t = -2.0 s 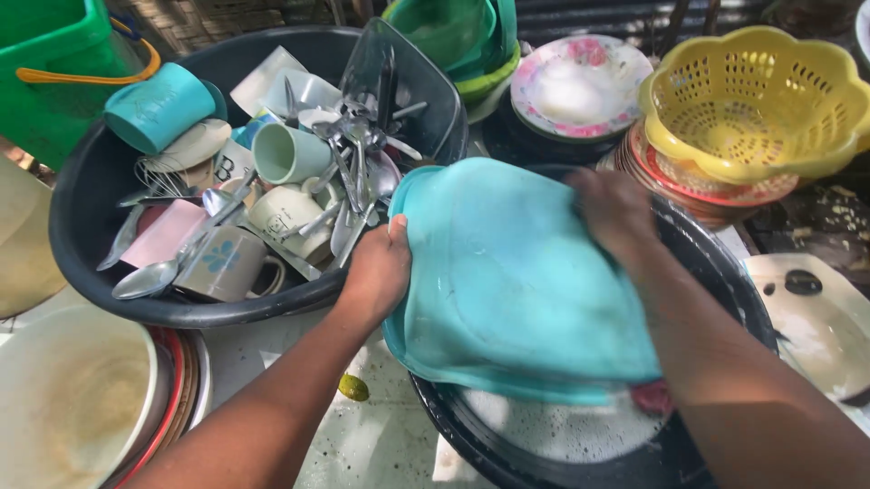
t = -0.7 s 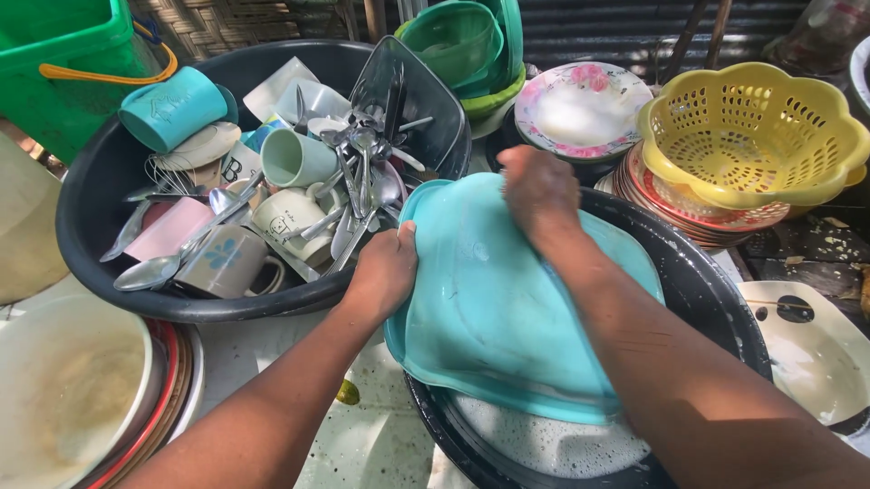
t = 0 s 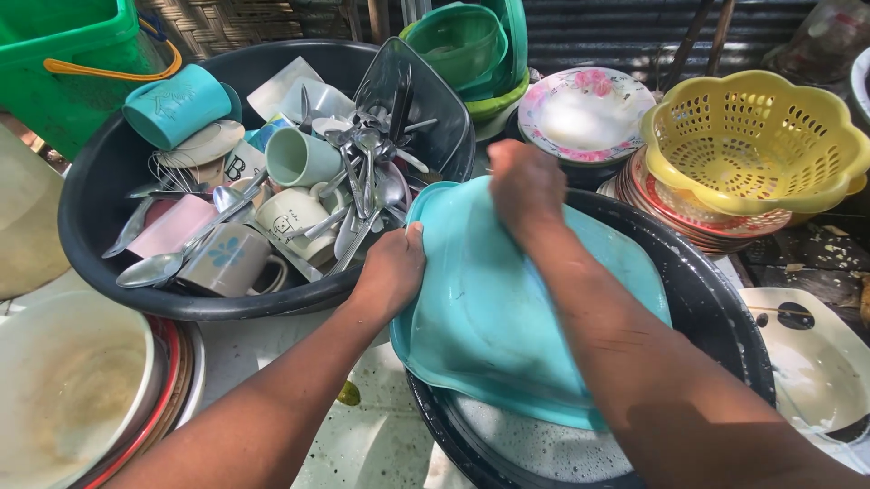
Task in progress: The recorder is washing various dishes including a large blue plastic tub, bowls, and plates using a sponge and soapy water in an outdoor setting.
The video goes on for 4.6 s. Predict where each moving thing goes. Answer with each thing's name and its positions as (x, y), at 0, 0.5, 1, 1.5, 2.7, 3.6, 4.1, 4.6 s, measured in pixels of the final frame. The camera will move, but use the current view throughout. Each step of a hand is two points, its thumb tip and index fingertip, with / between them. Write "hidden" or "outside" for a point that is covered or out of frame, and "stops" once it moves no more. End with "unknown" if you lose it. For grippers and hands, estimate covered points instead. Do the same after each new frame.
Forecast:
turquoise plastic tub: (519, 302) (522, 308) (510, 308) (512, 305) (523, 274) (516, 278) (514, 283) (521, 281)
steel wool scrubber: hidden hidden (462, 182) (453, 211) (443, 283) hidden hidden hidden
left hand: (417, 221)/(419, 258) (419, 223)/(419, 255) (415, 223)/(416, 258) (416, 223)/(416, 256) (399, 243)/(413, 277) (400, 242)/(414, 282) (404, 243)/(413, 285) (408, 242)/(424, 276)
right hand: (514, 159)/(514, 166) (475, 158)/(472, 156) (463, 169)/(461, 145) (453, 191)/(459, 148) (428, 251)/(439, 192) (445, 217)/(439, 186) (435, 189)/(425, 164) (414, 289)/(415, 218)

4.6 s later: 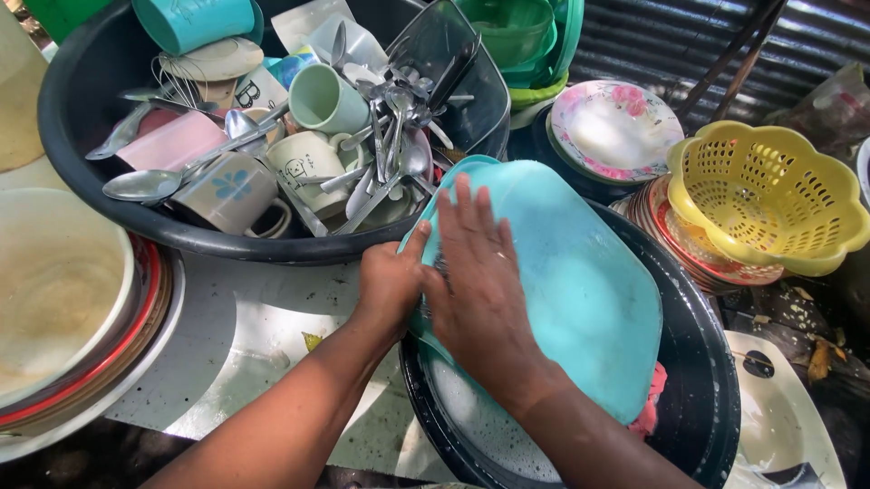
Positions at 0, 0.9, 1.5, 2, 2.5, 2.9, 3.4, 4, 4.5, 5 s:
steel wool scrubber: hidden (430, 288) (508, 329) (484, 302) (507, 320) (478, 309) (607, 337) (481, 279) (498, 282) (530, 283)
right hand: (436, 275)/(455, 200) (442, 265)/(473, 194) (466, 337)/(510, 260) (454, 311)/(498, 235) (469, 329)/(515, 254) (456, 292)/(497, 224) (616, 306)/(648, 282) (526, 269)/(561, 227) (541, 267)/(573, 231) (552, 270)/(582, 232)

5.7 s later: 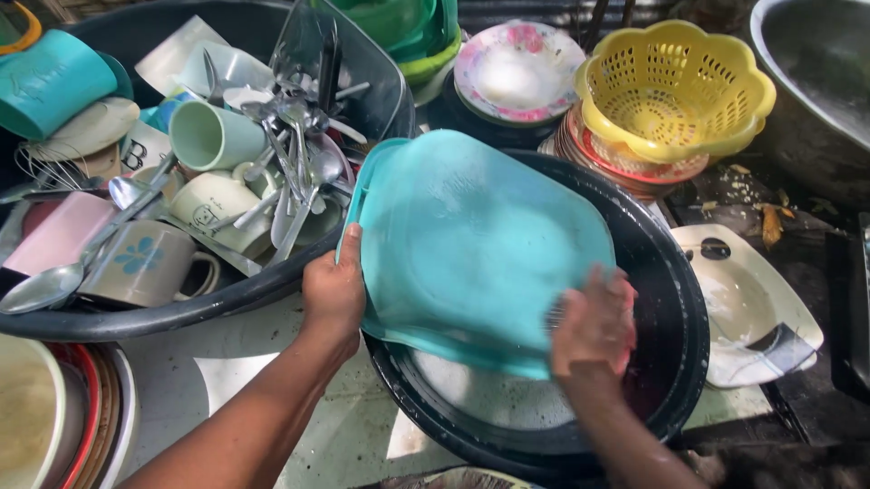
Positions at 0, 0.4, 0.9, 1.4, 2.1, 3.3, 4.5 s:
steel wool scrubber: (557, 316) (568, 327) (506, 326) (534, 341) (461, 294) (418, 293) (436, 226)
left hand: (349, 227)/(372, 266) (350, 225)/(374, 262) (350, 225)/(374, 260) (351, 226)/(375, 265) (354, 223)/(377, 264) (350, 220)/(376, 255) (365, 220)/(388, 263)
right hand: (567, 304)/(590, 278) (566, 295)/(601, 275) (473, 337)/(516, 264) (501, 364)/(500, 277) (431, 311)/(458, 217) (402, 303)/(419, 212) (464, 199)/(482, 154)

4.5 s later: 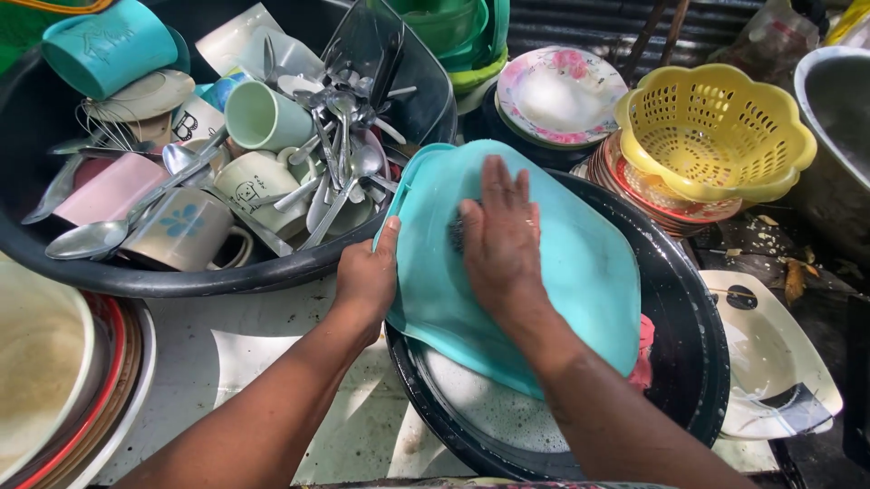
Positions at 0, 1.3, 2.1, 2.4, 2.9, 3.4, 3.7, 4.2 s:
turquoise plastic tub: (508, 265) (475, 160) (555, 204) (495, 246) (515, 253) (521, 257) (522, 251) (528, 248)
steel wool scrubber: (459, 234) hidden (685, 146) (508, 287) hidden hidden hidden (464, 146)
left hand: (392, 218)/(407, 264) (317, 155)/(368, 158) (501, 196)/(522, 183) (406, 219)/(440, 239) (414, 238)/(431, 257) (425, 225)/(444, 259) (427, 225)/(444, 258) (436, 219)/(443, 249)
right hand: (492, 210)/(514, 170) (487, 323)/(482, 304) (666, 134)/(666, 118) (481, 287)/(489, 255) (457, 107)/(462, 101) (457, 118)/(460, 66) (453, 196)/(429, 150) (450, 172)/(448, 94)

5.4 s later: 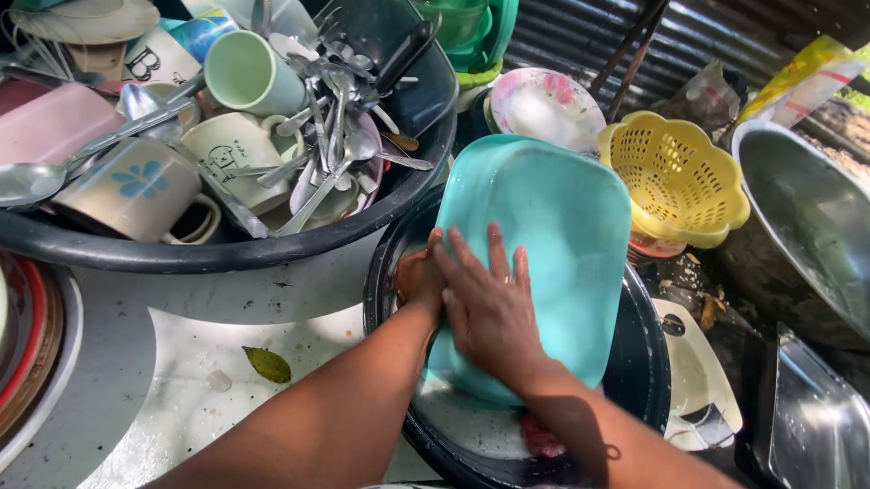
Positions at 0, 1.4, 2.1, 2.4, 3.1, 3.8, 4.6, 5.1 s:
turquoise plastic tub: (530, 265) (492, 283) (500, 117) (492, 170) (514, 275) (505, 299) (486, 290) (484, 297)
steel wool scrubber: hidden (550, 236) (586, 296) (598, 316) (493, 216) (543, 263) (502, 159) (482, 182)
left hand: (437, 229)/(447, 266) (424, 222)/(403, 222) (413, 5)/(392, 26) (363, 130)/(378, 157) (423, 191)/(411, 212) (453, 273)/(445, 305) (404, 206)/(412, 236) (402, 207)/(395, 253)
right hand: (453, 282)/(439, 232) (530, 220)/(541, 207) (515, 402)/(534, 361) (570, 324)/(582, 304) (481, 202)/(480, 159) (513, 229)/(503, 214) (503, 129)/(501, 105) (482, 150)/(511, 91)

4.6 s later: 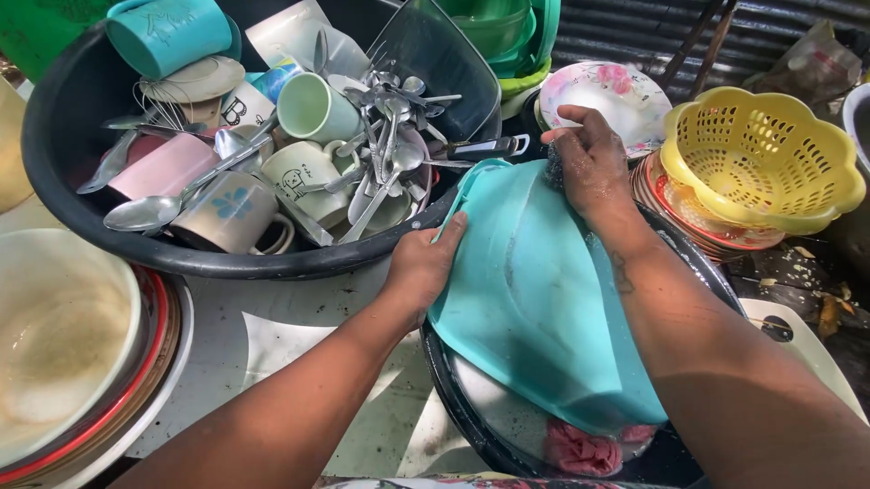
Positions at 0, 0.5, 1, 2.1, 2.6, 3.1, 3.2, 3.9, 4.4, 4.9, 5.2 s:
steel wool scrubber: (557, 164) (537, 189) hidden hidden hidden hidden hidden (535, 236) (569, 206) (545, 246) (554, 243)
left hand: (460, 217)/(470, 245) (459, 219)/(455, 263) (459, 221)/(452, 258) (462, 222)/(456, 260) (461, 221)/(453, 258) (460, 221)/(452, 262) stops
right hand: (556, 135)/(553, 111) (535, 157)/(562, 96) (519, 183)/(558, 129) (546, 159)/(575, 116) (599, 189)/(602, 178) (606, 191)/(609, 182) (593, 167)/(592, 181) (534, 212)/(550, 173) (559, 187)/(564, 170) (544, 209)/(543, 198) (552, 206)/(552, 196)

